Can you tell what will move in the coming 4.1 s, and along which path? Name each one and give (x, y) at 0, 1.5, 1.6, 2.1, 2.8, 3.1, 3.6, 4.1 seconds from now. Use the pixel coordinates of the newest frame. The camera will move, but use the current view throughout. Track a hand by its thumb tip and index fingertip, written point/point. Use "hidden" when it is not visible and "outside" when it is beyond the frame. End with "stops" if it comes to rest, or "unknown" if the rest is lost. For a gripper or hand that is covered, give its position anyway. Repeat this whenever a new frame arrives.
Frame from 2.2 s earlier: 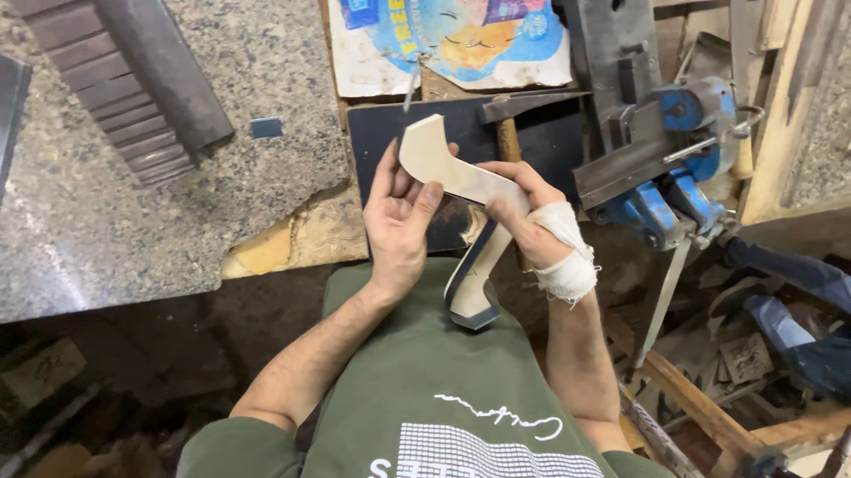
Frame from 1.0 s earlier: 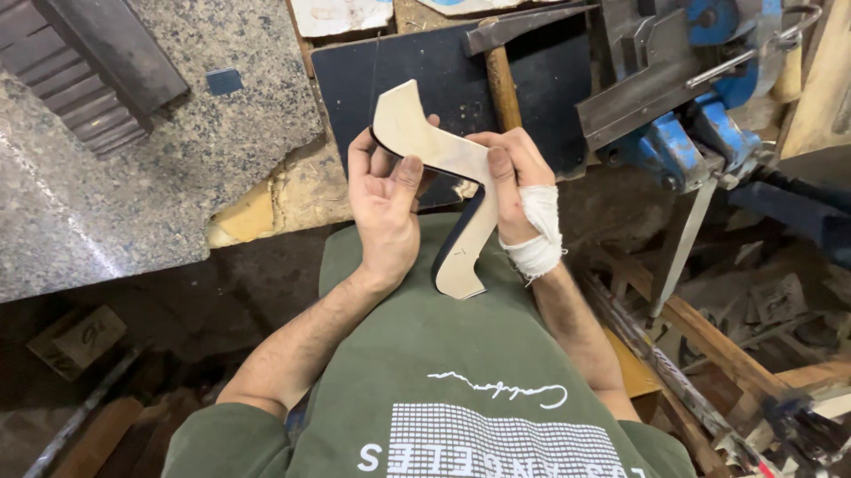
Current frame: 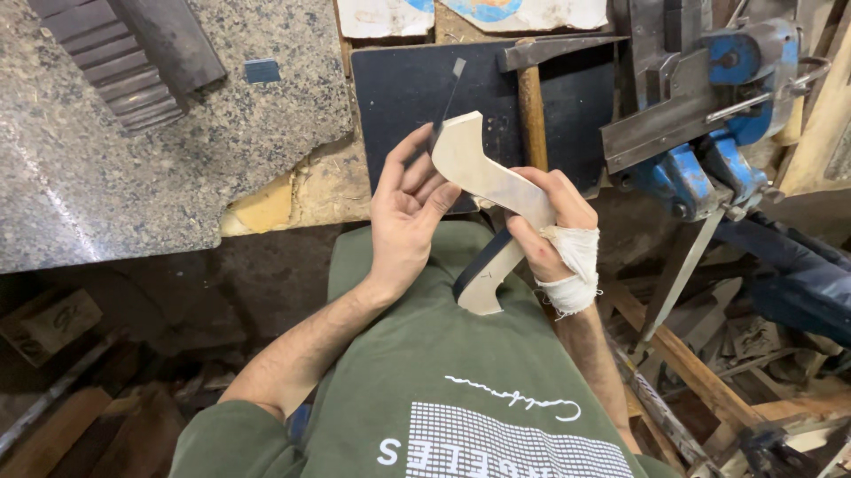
zigzag plywood template: (527, 202) (480, 121) stops
bent steel strip: (503, 219) (622, 106) (671, 40) (624, 47) outside outside outside outside
long steel bender lever: (681, 275) (678, 260) (660, 271) (636, 287) (634, 277) (642, 283) (648, 284) (734, 283)
left hand: (454, 186)/(427, 128) (701, 45)/(726, 18) (715, 20)/outside outside outside outside outside outside
right hand: (518, 211)/(518, 172) (638, 289)/(682, 284) (631, 302)/(648, 307) (652, 349)/(661, 352) (637, 333)/(652, 332) (636, 334)/(656, 329) (636, 337)/(651, 335) (696, 311)/(715, 304)

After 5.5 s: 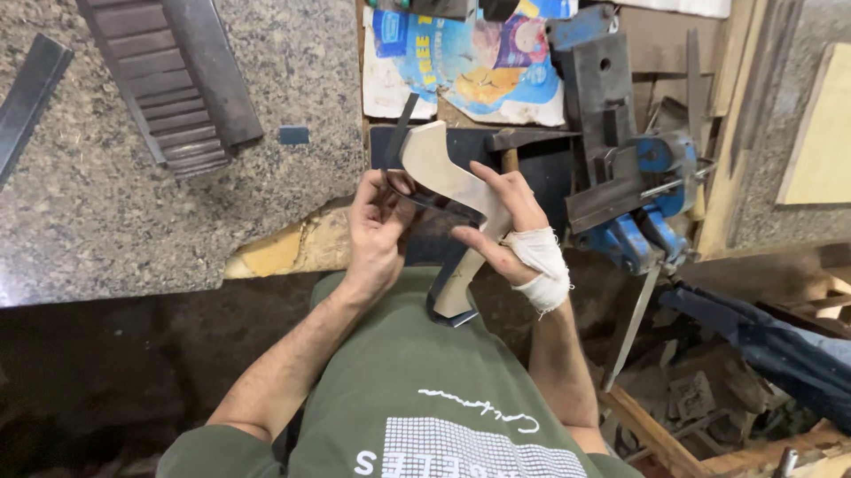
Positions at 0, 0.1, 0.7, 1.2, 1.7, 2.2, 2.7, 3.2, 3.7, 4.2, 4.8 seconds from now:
zigzag plywood template: (489, 210) (487, 215) (494, 218) (513, 234) (511, 238) (512, 236) (514, 235) (512, 233) (502, 201) (451, 192) (451, 192)
bent steel strip: (465, 218) (469, 222) (480, 243) (487, 264) (487, 266) (487, 266) (486, 265) (486, 263) (418, 196) (462, 215) (611, 307)
wooden-handled hammer: (511, 162) (511, 162) (511, 162) (511, 162) (511, 162) (511, 162) (511, 162) (511, 162) (511, 162) (553, 196) (640, 381)
left hand: (412, 195)/(401, 188) (414, 201)/(407, 191) (451, 212)/(401, 152) (466, 225)/(420, 158) (468, 223)/(422, 155) (467, 223)/(427, 163) (464, 220)/(443, 172) (459, 212)/(436, 162) (417, 173)/(416, 156) (465, 223)/(472, 206) (600, 310)/(607, 301)
right hand: (457, 234)/(476, 166) (466, 234)/(469, 173) (489, 237)/(480, 184) (511, 250)/(500, 201) (510, 254)/(502, 206) (510, 253)/(504, 205) (510, 250)/(505, 205) (509, 246)/(504, 196) (503, 181)/(515, 157) (524, 230)/(550, 207) (594, 372)/(598, 366)

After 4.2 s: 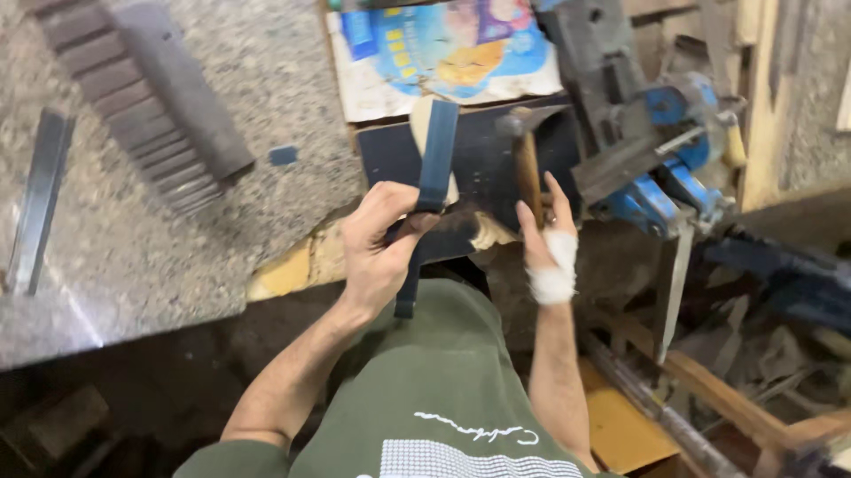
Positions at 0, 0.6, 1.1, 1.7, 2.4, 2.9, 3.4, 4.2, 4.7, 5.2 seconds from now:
zigzag plywood template: (432, 159) (432, 159) (432, 159) (432, 159) (432, 159) (432, 159) (478, 215) (474, 231) (487, 246) (501, 252)
bent steel strip: (425, 212) (640, 271) (627, 254) (631, 256) (643, 251) (435, 224) (372, 198) (451, 246) (474, 252) (484, 265)
wooden-handled hammer: (528, 173) (686, 349) (680, 314) (672, 302) (658, 333) (527, 241) (511, 198) stops
left hand: (432, 219)/(432, 202) (627, 277)/(634, 266) (616, 257)/(620, 249) (615, 262)/(617, 253) (644, 252)/(652, 223) (383, 208)/(347, 157) (322, 187)/(292, 149) (400, 221)/(379, 185) (421, 230)/(397, 195) (440, 240)/(413, 198)
right hand: (520, 208)/(545, 178) (629, 343)/(634, 336) (624, 317)/(638, 310) (613, 309)/(645, 295) (612, 339)/(647, 320) (498, 246)/(501, 197) (466, 200)/(494, 174) (442, 255)/(451, 191) (470, 257)/(461, 206) (496, 265)/(475, 218)

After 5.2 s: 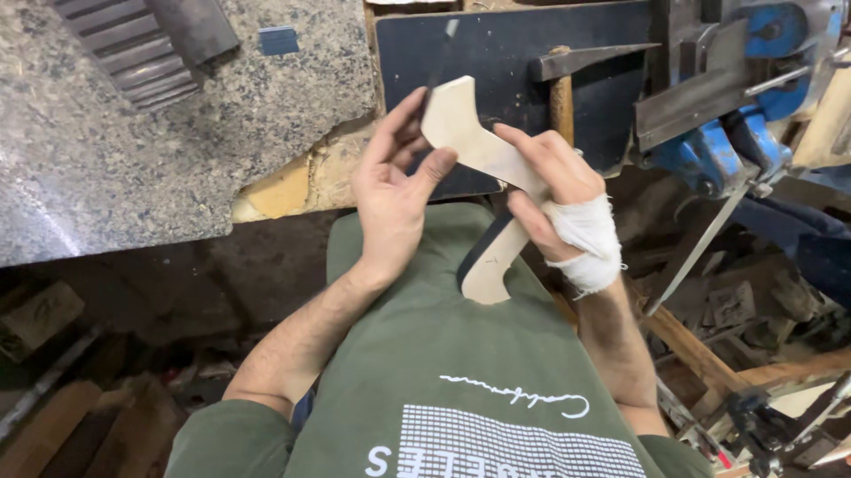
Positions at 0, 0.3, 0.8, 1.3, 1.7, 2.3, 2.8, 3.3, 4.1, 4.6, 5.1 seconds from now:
zigzag plywood template: (525, 179) (533, 185) (537, 185) (535, 170) (597, 129) (585, 146) (582, 153) (595, 218) (594, 210) (552, 134) (480, 104)
bent steel strip: (503, 193) (503, 213) (507, 211) (507, 198) (572, 126) (563, 147) (565, 152) (567, 239) (559, 233) (530, 54) outside
long steel bender lever: (697, 247) (697, 247) (697, 247) (697, 247) (697, 247) (697, 247) (697, 247) (697, 247) (697, 247) (697, 247) (677, 243)
left hand: (451, 154)/(420, 92) (456, 161)/(431, 90) (465, 162)/(439, 110) (461, 149)/(441, 92) (490, 216)/(519, 199) (501, 233)/(527, 207) (504, 242)/(521, 206) (508, 173)/(501, 113) (497, 175)/(483, 107) (531, 80)/(535, 34) outside
right hand: (518, 195)/(502, 128) (530, 200)/(515, 137) (535, 200)/(522, 140) (532, 187)/(520, 121) (586, 133)/(603, 68) (572, 154)/(583, 85) (578, 163)/(589, 95) (587, 232)/(592, 164) (586, 226)/(586, 160) (554, 104)/(575, 54) (654, 265)/(705, 258)

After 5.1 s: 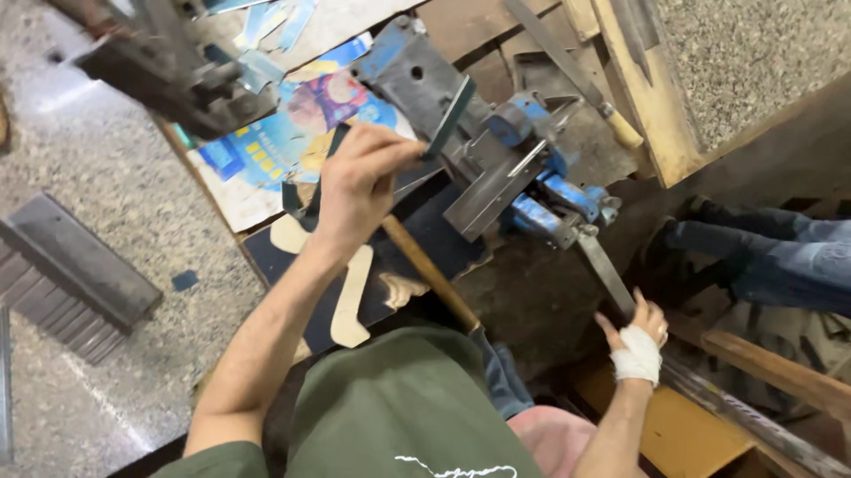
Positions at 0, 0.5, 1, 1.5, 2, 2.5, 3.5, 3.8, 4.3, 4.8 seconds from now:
zigzag plywood template: (356, 259) (356, 259) (356, 259) (356, 259) (356, 259) (356, 259) (318, 271) (340, 289) (346, 307) (352, 315)
bent steel strip: (412, 157) (377, 57) (375, 48) (366, 50) (422, 130) (329, 280) (296, 305) (316, 311) (328, 327) (338, 343)
long steel bender lever: (609, 283) (613, 299) (602, 296) (595, 294) (594, 283) (591, 322) stops
left hand: (394, 170)/(419, 147) (420, 105)/(443, 88) (422, 105)/(442, 94) (409, 118)/(438, 98) (375, 146)/(418, 123) (295, 285)/(250, 232) (236, 307)/(212, 273) (265, 310)/(233, 279) (275, 315)/(249, 288) (289, 328)/(263, 289)
right hand: (598, 311)/(641, 287) (671, 355)/(694, 351) (634, 340)/(648, 333) (628, 341)/(642, 330) (609, 320)/(629, 304) (365, 296)/(336, 260) (299, 287)/(280, 255) (328, 296)/(320, 275) (329, 325)/(318, 290) (352, 332)/(329, 299)

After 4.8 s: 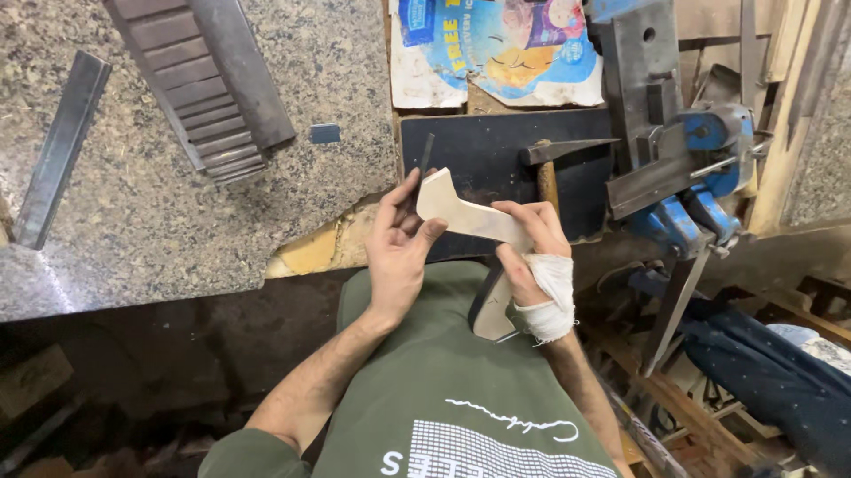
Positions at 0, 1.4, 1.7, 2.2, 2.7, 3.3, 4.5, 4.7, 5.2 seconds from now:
zigzag plywood template: (508, 231) (599, 300) (599, 300) (594, 288) (528, 232) (403, 128) stops
bent steel strip: (489, 252) (621, 340) (620, 343) (615, 329) (515, 287) (406, 162) (639, 71) (638, 67) (630, 75)
long steel bender lever: (673, 312) (673, 312) (673, 312) (673, 312) (673, 312) (673, 312) (610, 299) (605, 287) (596, 300)
left hand: (441, 221)/(416, 173) (544, 341)/(583, 340) (546, 353)/(581, 352) (531, 342)/(566, 339) (430, 296)/(470, 287) (295, 257)/(326, 233) (612, 77)/(635, 68) (612, 78)/(633, 69) (606, 80)/(627, 71)
right hand: (507, 246)/(499, 207) (630, 313)/(605, 289) (633, 313)/(602, 292) (621, 305)/(589, 282) (546, 245)/(513, 231) (551, 178)/(568, 133) (626, 360)/(633, 364) (614, 345)/(618, 348) (607, 356)/(612, 358)

